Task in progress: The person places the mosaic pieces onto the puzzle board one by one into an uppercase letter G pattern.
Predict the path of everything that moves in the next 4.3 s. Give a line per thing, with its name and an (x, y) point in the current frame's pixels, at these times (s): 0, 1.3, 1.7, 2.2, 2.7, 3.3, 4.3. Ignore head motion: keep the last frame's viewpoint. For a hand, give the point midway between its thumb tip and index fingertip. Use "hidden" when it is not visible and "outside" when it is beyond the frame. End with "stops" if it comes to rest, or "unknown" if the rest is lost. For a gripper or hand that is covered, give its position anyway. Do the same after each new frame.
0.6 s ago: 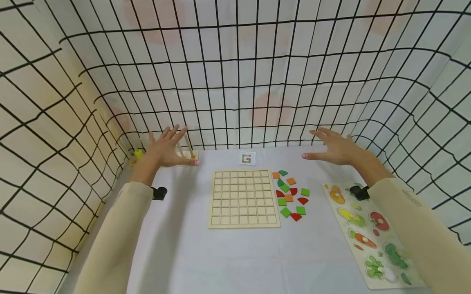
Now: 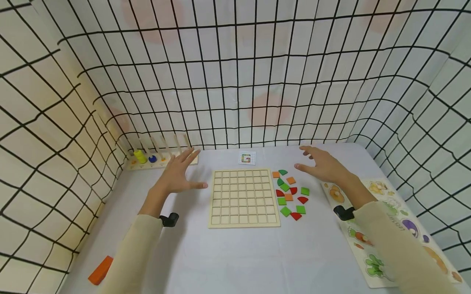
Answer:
dark green quarter-circle tile: (283, 172) (283, 172) (283, 171) (274, 171) (249, 177) (230, 180) (226, 180)
left hand: (207, 167) (221, 200) stops
right hand: (301, 157) (287, 172) (287, 172) (278, 171) (253, 177) (234, 179) (230, 180)

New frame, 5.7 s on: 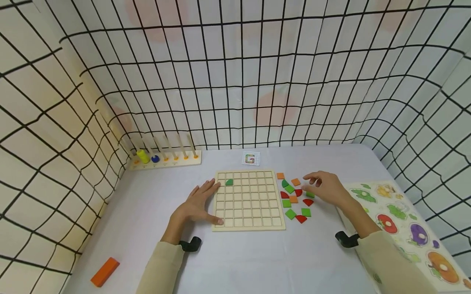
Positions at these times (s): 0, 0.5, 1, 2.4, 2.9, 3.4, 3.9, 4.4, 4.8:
light green square tile: (310, 194) (310, 194) (310, 193) (269, 184) (252, 184) (241, 183) (237, 182) stops
right hand: (305, 183) (312, 191) (314, 194) (272, 185) (255, 185) (244, 183) (240, 182) (240, 181) (250, 178)

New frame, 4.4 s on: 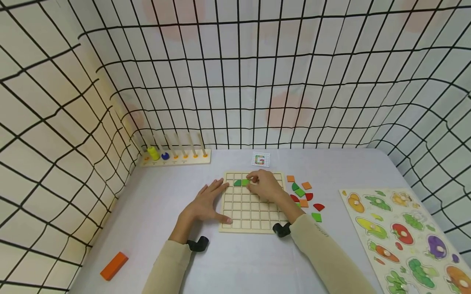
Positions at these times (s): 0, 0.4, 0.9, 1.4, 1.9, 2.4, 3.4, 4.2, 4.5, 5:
orange square tile: (291, 178) (291, 178) (291, 179) (291, 179) (291, 179) (291, 178) (268, 183) (255, 183) stops
right hand: (249, 182) (259, 180) (284, 178) (292, 178) (294, 178) (294, 178) (270, 182) (258, 182) stops

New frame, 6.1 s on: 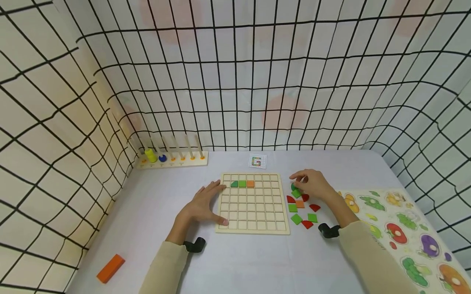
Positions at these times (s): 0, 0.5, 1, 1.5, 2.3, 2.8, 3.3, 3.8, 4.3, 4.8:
dark green quarter-circle tile: (294, 187) (294, 187) (293, 186) (291, 187) (285, 181) (274, 180) (262, 182) (259, 183) stops
right hand: (295, 181) (298, 186) (297, 186) (293, 187) (288, 183) (276, 182) (264, 183) stops

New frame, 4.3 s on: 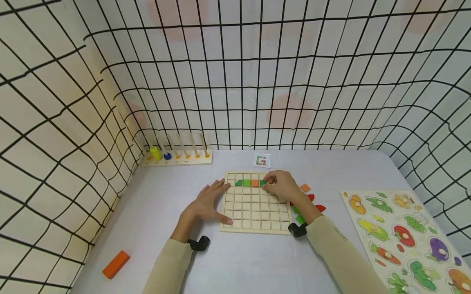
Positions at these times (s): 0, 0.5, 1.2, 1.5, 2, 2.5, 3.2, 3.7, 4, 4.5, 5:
light green square tile: (297, 196) (297, 196) (297, 196) (297, 196) (296, 195) (297, 195) (293, 189) (279, 188) (265, 190) (250, 189) (241, 188)
right hand: (265, 184) (267, 183) (289, 184) (297, 190) (302, 193) (301, 196) (297, 191) (281, 189) (269, 191) (253, 190) (245, 190)

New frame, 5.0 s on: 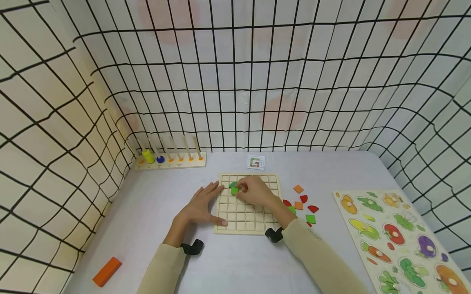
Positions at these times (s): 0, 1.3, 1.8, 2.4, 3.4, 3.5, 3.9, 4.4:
right hand: (238, 192) (241, 190) (262, 188) (287, 188) (302, 191) (302, 191) (301, 189) (295, 189)

